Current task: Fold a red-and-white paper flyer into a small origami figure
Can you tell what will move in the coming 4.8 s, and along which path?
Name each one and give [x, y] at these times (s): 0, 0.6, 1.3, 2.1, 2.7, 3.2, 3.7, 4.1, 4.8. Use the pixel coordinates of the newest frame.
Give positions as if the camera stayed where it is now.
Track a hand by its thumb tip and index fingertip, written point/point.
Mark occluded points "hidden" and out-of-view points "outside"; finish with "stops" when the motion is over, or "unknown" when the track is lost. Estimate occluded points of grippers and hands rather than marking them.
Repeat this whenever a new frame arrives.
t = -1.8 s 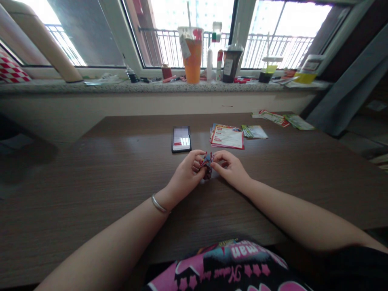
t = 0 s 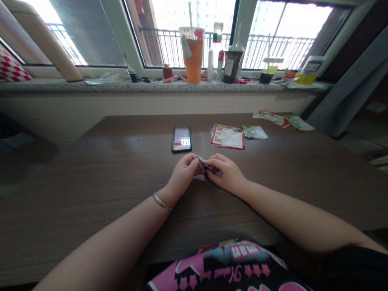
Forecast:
folded red-and-white paper flyer: [202, 168] [203, 169] [207, 170] [208, 169] [208, 169] [209, 168] [210, 166] [213, 162] [210, 162]
left hand: [203, 159]/[201, 164] [204, 159]/[199, 164] [207, 171]/[202, 157] [205, 177]/[209, 178] [201, 178]/[206, 175] [200, 178]/[209, 174] [205, 182]/[210, 168] [209, 187]/[214, 169] [210, 190]/[213, 170]
right hand: [209, 172]/[200, 164] [208, 172]/[201, 168] [209, 174]/[205, 166] [209, 170]/[206, 160] [208, 174]/[207, 157] [208, 178]/[207, 156] [212, 171]/[210, 160] [214, 167]/[213, 157] [215, 166]/[208, 164]

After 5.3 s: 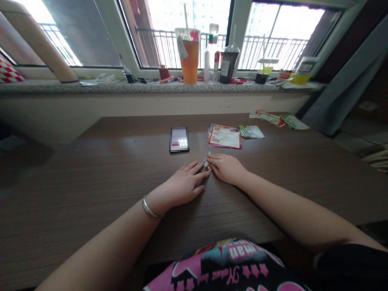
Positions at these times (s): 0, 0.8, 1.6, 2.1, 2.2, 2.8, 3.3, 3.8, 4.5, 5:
folded red-and-white paper flyer: [207, 163] [207, 165] [205, 167] [208, 166] [208, 166] [206, 167] [204, 170] stops
left hand: [203, 187]/[210, 172] [201, 179]/[205, 172] [201, 173]/[201, 165] [200, 172]/[201, 168] [200, 172]/[201, 168] [201, 172]/[204, 169] [198, 174]/[203, 175] stops
right hand: [210, 165]/[206, 160] [209, 167]/[206, 155] [206, 180]/[204, 154] [207, 179]/[206, 162] [207, 179]/[206, 163] [209, 170]/[208, 168] [212, 173]/[205, 174] [212, 171]/[204, 173] [214, 168]/[207, 170] [213, 170]/[207, 171]

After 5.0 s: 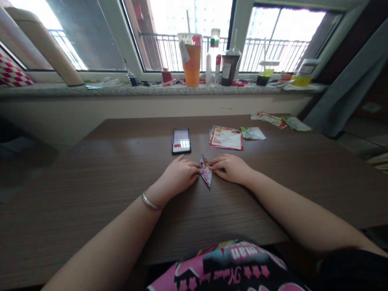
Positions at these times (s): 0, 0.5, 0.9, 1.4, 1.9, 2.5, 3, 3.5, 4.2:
left hand: [198, 175]/[202, 174] [203, 177]/[203, 178] [201, 174]/[203, 166] [201, 175]/[199, 167] [203, 176]/[201, 167] [201, 170]/[204, 166] [198, 174]/[206, 173] [199, 174]/[209, 174] [200, 173]/[201, 173]

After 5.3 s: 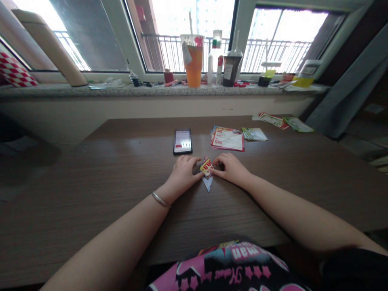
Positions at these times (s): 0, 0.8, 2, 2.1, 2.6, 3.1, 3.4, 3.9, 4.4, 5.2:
left hand: [205, 173]/[201, 162] [201, 172]/[201, 166] [200, 170]/[206, 172] [200, 170]/[206, 172] [201, 171]/[205, 174] [199, 173]/[202, 176] [203, 175]/[208, 175] [204, 176]/[211, 174] [204, 175]/[211, 172] [205, 176]/[205, 175]
right hand: [211, 171]/[214, 168] [212, 172]/[211, 166] [214, 173]/[209, 174] [214, 173]/[209, 174] [214, 174]/[210, 174] [211, 178]/[211, 173] [212, 176]/[210, 165] [214, 173]/[209, 162] [213, 175]/[212, 173] [213, 177]/[209, 175]

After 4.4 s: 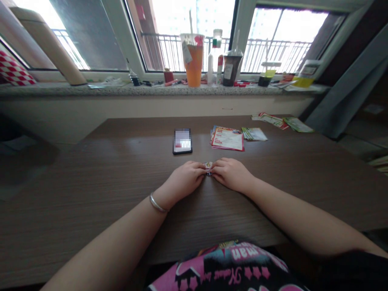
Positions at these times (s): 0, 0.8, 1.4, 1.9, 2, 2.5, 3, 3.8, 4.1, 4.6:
left hand: [203, 175]/[210, 173] [204, 176]/[205, 176] [202, 174]/[204, 175] [205, 177]/[204, 176] [205, 177]/[204, 176] [206, 176]/[204, 177] [205, 175]/[203, 178] [204, 175]/[202, 176] [204, 176]/[200, 180] [206, 176]/[200, 180]

